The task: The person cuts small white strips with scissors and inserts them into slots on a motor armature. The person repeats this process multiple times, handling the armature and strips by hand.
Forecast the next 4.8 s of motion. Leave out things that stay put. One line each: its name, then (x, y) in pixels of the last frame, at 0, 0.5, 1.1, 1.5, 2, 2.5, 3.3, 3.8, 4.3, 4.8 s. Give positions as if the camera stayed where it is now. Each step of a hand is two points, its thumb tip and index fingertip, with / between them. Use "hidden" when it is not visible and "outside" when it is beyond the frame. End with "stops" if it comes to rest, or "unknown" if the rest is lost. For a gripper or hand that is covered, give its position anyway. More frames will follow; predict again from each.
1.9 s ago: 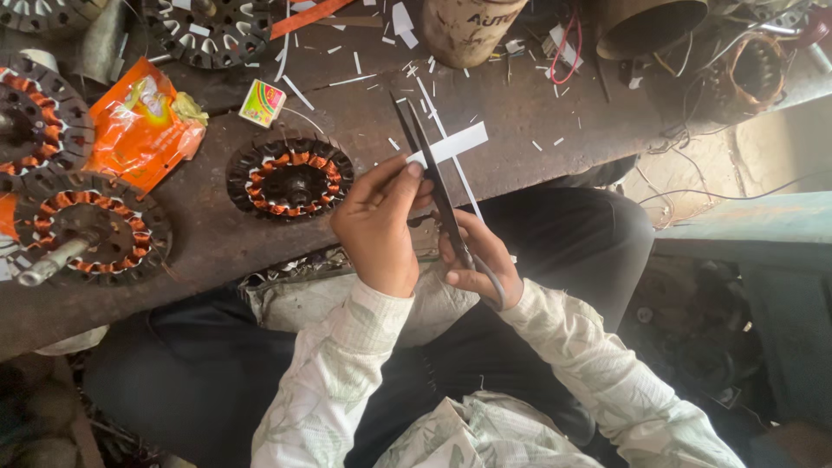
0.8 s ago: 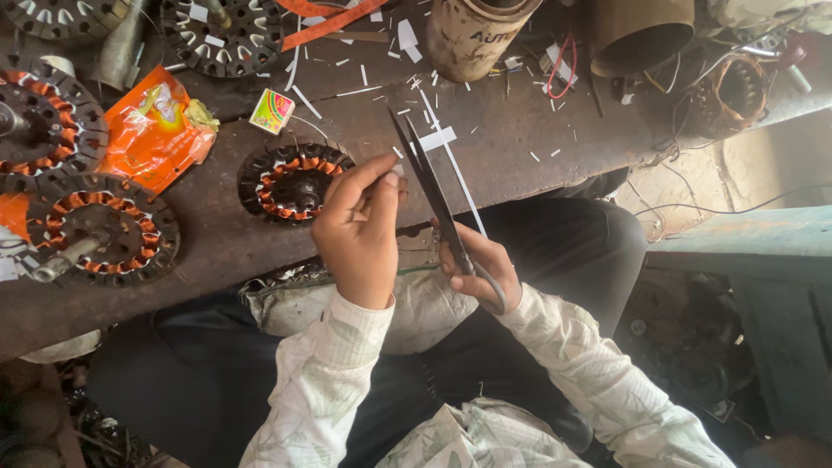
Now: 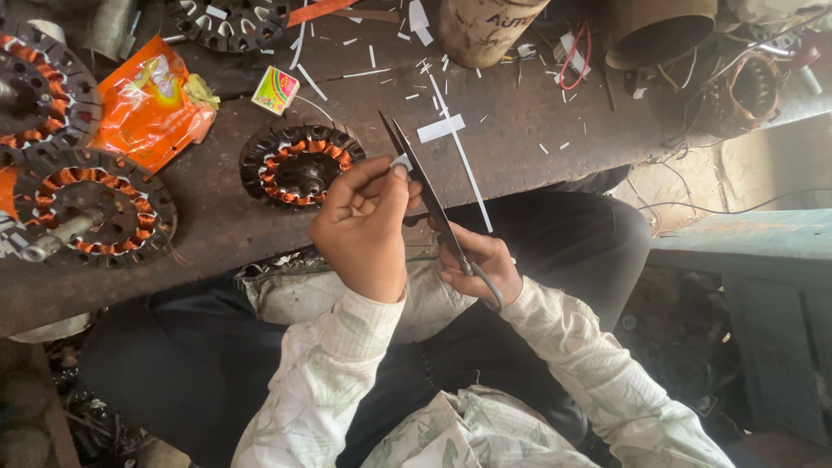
large metal scissors: (435, 213) (430, 142) (401, 99) (362, 104) stops
small white paper piece: (400, 162) (249, 146) (227, 199) (316, 211) (365, 207) (343, 222) (333, 233) (309, 234) (363, 227) (378, 230)
left hand: (400, 172)/(391, 162) (250, 159)/(227, 157) (233, 214)/(213, 198) (321, 218)/(308, 205) (368, 216)/(358, 203) (344, 232)/(335, 225) (325, 240)/(316, 220) (315, 242)/(280, 199) (359, 238)/(357, 221) (374, 236)/(373, 222)
right hand: (447, 282)/(432, 223) (450, 202)/(466, 154) (428, 147)/(415, 108) (334, 206)/(312, 193) (369, 203)/(365, 191) (351, 234)/(347, 207) (330, 234)/(334, 225) (336, 229)/(307, 218) (378, 227)/(372, 219) (391, 245)/(385, 224)

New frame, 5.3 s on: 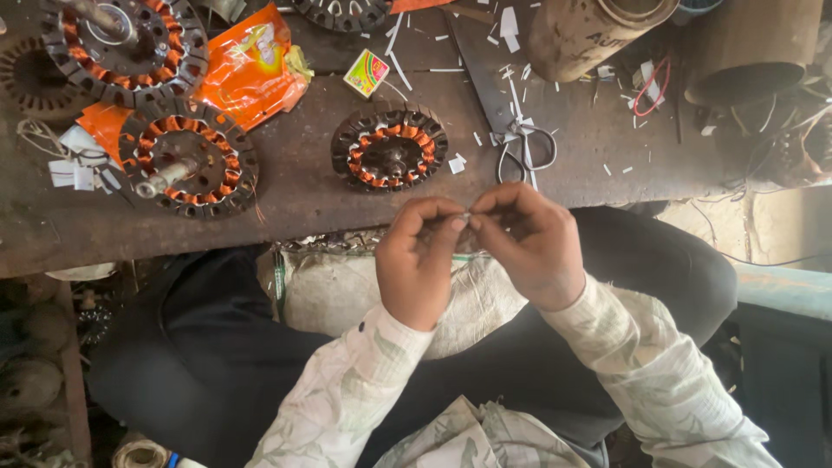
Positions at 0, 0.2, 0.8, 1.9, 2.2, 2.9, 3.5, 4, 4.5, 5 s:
motor armature with copper windings: (389, 149) (389, 149) (389, 149) (389, 149) (389, 149) (350, 179) (385, 198) (381, 194) (375, 191) (375, 188)
small white paper piece: (465, 216) (465, 213) (458, 209) (470, 142) (440, 97) hidden hidden hidden hidden hidden
left hand: (456, 223)/(454, 213) (458, 223)/(457, 209) (450, 212)/(446, 209) (356, 186)/(347, 173) (339, 175)/(330, 163) (321, 182)/(308, 163) (374, 203)/(376, 173) (366, 195)/(368, 175) (369, 200)/(349, 196) (369, 202)/(359, 195)
right hand: (475, 224)/(478, 211) (480, 221)/(484, 210) (473, 218)/(479, 203) (489, 147)/(489, 141) (439, 110)/(439, 82) (376, 259)/(360, 247) (408, 211)/(400, 196) (398, 215)/(390, 196) (400, 214)/(385, 196) (402, 208)/(387, 189)

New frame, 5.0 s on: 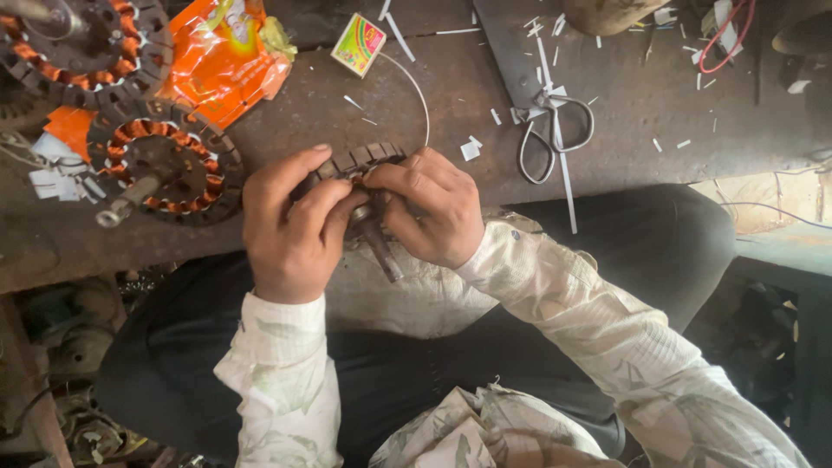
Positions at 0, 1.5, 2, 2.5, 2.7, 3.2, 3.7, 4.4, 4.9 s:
motor armature with copper windings: (356, 175) (361, 193) (366, 197) (373, 194) (371, 192) (373, 191) (367, 192) (359, 202) (354, 206)
small white paper piece: hidden (374, 199) (384, 197) (390, 195) (389, 189) (386, 191) (384, 192) (377, 205) hidden
left hand: (355, 188)/(339, 183) (363, 198)/(350, 170) (377, 200)/(359, 171) (380, 201)/(365, 173) (377, 197)/(363, 171) (376, 200)/(366, 170) (373, 196)/(361, 163) (377, 208)/(352, 177) (367, 206)/(350, 182)
right hand: (394, 193)/(372, 174) (389, 216)/(384, 202) (398, 207)/(396, 195) (408, 208)/(401, 190) (405, 206)/(400, 186) (405, 211)/(396, 194) (405, 205)/(400, 181) (395, 210)/(376, 156) (381, 205)/(375, 169)

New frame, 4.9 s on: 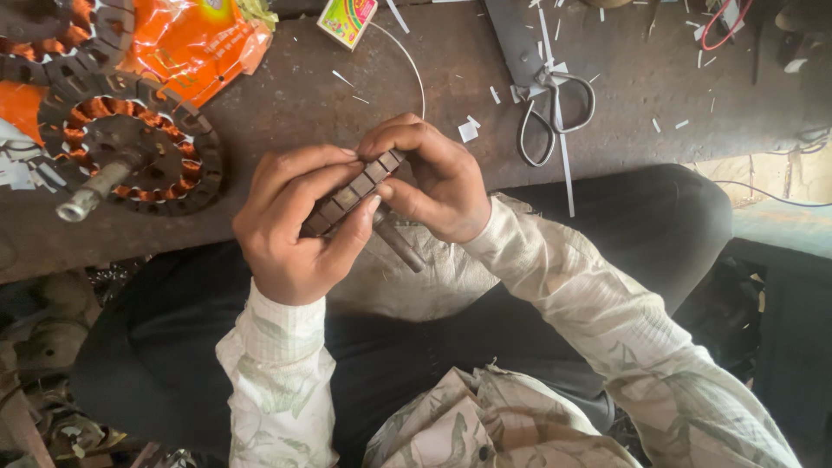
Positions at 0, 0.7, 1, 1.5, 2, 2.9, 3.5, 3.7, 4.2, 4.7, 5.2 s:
motor armature with copper windings: (355, 192) (359, 177) (356, 163) (342, 162) (380, 154) (410, 121) (401, 121) (412, 135) (419, 135) (446, 152) (408, 121)
left hand: (369, 193)/(351, 167) (364, 180)/(357, 149) (366, 174)/(349, 141) (289, 182)/(292, 82) (358, 165)/(352, 117) (392, 142)/(365, 78) (384, 140)/(373, 102) (404, 166)/(391, 128) (421, 159)/(403, 124) (451, 177)/(437, 145) (386, 121)/(371, 84)
right hand: (381, 192)/(375, 152) (384, 176)/(382, 137) (383, 170)/(373, 109) (418, 206)/(414, 193) (444, 173)/(444, 139) (472, 89)/(465, 72) (422, 122)/(410, 84) (436, 152)/(428, 119) (441, 146)/(436, 110) (477, 170)/(467, 130) (498, 148)/(502, 37)

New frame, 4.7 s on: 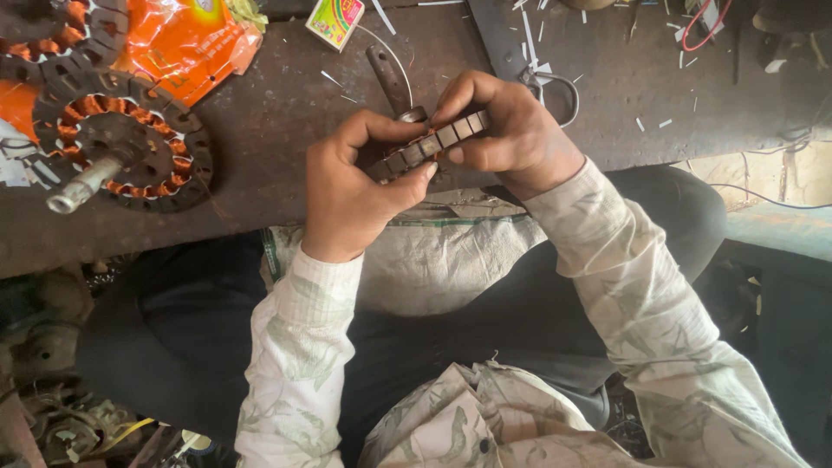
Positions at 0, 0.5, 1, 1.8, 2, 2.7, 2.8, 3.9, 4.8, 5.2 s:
large metal scissors: (515, 61) (515, 61) (515, 61) (515, 61) (515, 61) (515, 61) (515, 61) (500, 62) (497, 42) (505, 47)
motor armature with copper windings: (426, 144) (391, 116) (383, 113) (391, 106) (388, 102) (364, 122) (343, 125) (319, 143) (406, 156) (360, 140)
left hand: (431, 167)/(417, 137) (370, 116)/(356, 83) (343, 116)/(324, 69) (322, 105)/(313, 71) (319, 101)/(320, 69) (297, 103)/(305, 81) (264, 112)/(275, 87) (256, 115)/(255, 95) (388, 189)/(343, 173) (335, 160)/(303, 151)
right hand: (457, 160)/(445, 122) (473, 136)/(470, 30) (486, 117)/(473, 96) (456, 131)/(455, 95) (467, 131)/(455, 96) (450, 121)/(445, 102) (455, 125)/(447, 97) (482, 84)/(500, 19) (496, 67)/(505, 17) (496, 74)/(505, 14)

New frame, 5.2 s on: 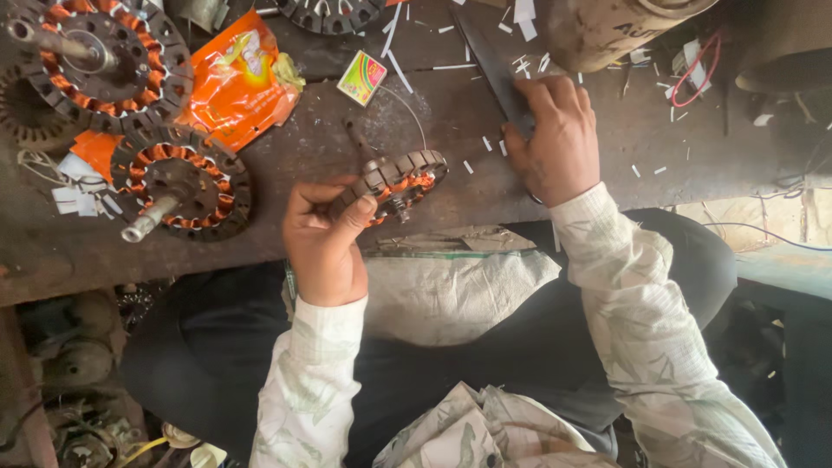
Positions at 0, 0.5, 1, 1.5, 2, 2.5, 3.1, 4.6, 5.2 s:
large metal scissors: (519, 110) (525, 114) (533, 122) (533, 122) (533, 122) (533, 122) (525, 121) (512, 242) (515, 239)
motor armature with copper windings: (390, 186) (390, 175) (419, 167) stops
white paper strip: (695, 66) (695, 66) (691, 69) (687, 72) (683, 75) (558, 163) (534, 196) (529, 176) (549, 190)
left hand: (368, 203)/(340, 194) (341, 169)/(328, 155) (306, 143)/(295, 140) (319, 138)/(305, 141) (294, 150)/(286, 150) (485, 206)/(472, 163) (501, 209)/(499, 196) (497, 193)/(493, 175) (491, 188)/(498, 172)
right hand: (511, 130)/(520, 82) (513, 134)/(529, 82) (668, 104)/(677, 91) (677, 76)/(681, 66) (747, 43)/(755, 36) (594, 152)/(589, 131) (543, 164)/(556, 123) (508, 317)/(515, 252) (517, 314)/(521, 249)

